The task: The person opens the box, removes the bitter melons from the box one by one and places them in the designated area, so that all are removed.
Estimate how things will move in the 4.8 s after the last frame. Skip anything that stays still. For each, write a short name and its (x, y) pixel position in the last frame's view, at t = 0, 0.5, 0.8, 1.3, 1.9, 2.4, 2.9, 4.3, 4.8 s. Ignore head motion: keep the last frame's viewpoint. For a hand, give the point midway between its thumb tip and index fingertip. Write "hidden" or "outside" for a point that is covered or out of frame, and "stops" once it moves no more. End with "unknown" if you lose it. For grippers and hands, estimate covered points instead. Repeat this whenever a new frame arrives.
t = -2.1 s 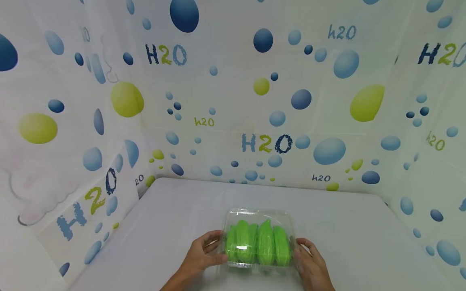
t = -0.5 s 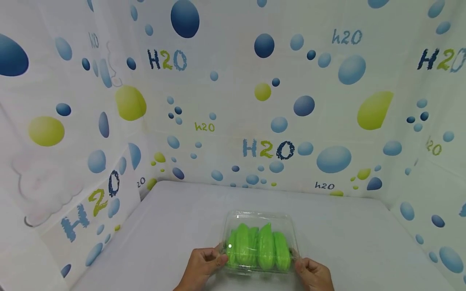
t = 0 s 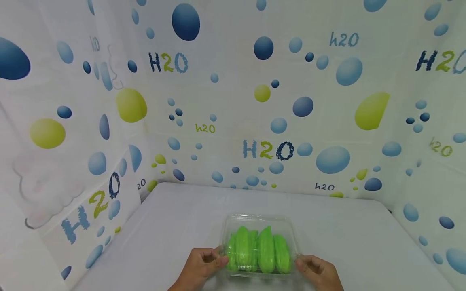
clear plastic clamshell box: (259, 246) (257, 247) (256, 246) (256, 242) (256, 236) (255, 232) (258, 233) (257, 246) (257, 250)
left hand: (218, 260) (215, 237) (209, 219) (212, 217) (219, 221) (219, 222) (219, 225) (222, 228) (222, 229)
right hand: (290, 259) (287, 243) (287, 226) (287, 206) (286, 189) (286, 187) (287, 196) (284, 212) (284, 217)

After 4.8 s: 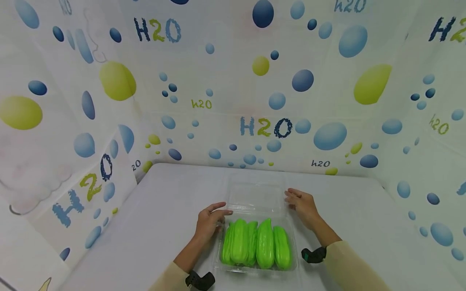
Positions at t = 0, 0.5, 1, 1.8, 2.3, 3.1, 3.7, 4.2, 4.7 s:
right hand: (282, 193) (281, 194) (281, 192) (281, 193) (282, 194) (289, 199) (277, 204) (268, 211) (261, 218)

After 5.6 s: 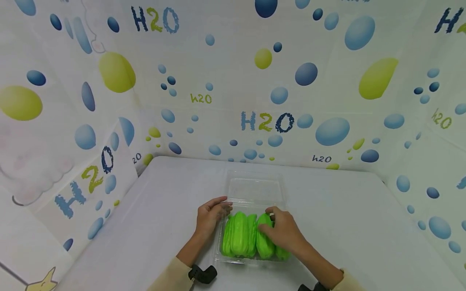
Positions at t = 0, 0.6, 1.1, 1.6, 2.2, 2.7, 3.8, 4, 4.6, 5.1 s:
green bitter melon: (265, 237) (265, 236) (264, 236) (263, 235) (264, 232) (267, 222) (278, 213) (281, 212) (288, 208) (293, 205)
right hand: (256, 219) (254, 219) (252, 218) (251, 217) (253, 212) (261, 204) (271, 197) (274, 196) (282, 193) (288, 190)

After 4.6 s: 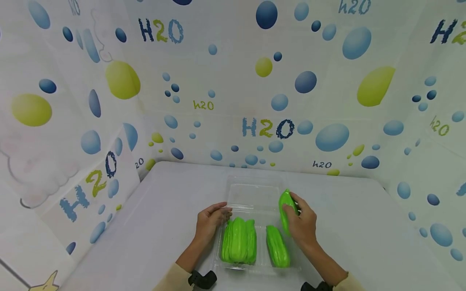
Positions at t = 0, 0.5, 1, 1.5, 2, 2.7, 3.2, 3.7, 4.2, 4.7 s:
green bitter melon: (288, 213) (294, 210) (301, 213) stops
right hand: (283, 198) (288, 195) (294, 197) (295, 197) (294, 197) (293, 200) (294, 200) (296, 199) (295, 196) (289, 195)

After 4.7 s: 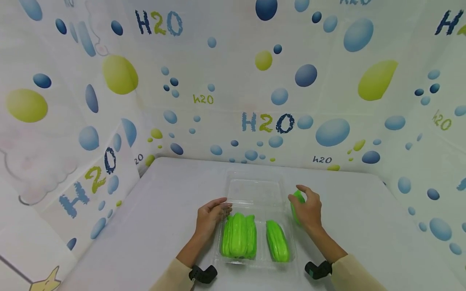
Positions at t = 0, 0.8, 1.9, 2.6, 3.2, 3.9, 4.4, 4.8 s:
right hand: (289, 190) (278, 193) (262, 211) (259, 220) (257, 222) (260, 228) stops

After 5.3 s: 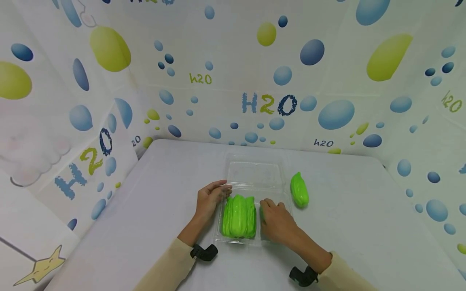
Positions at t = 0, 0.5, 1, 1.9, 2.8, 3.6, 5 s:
green bitter melon: (270, 221) (270, 221) (268, 219) (268, 212) (268, 205) (280, 192) (304, 181)
right hand: (257, 211) (257, 210) (255, 207) (254, 201) (254, 196) (266, 184) (292, 173)

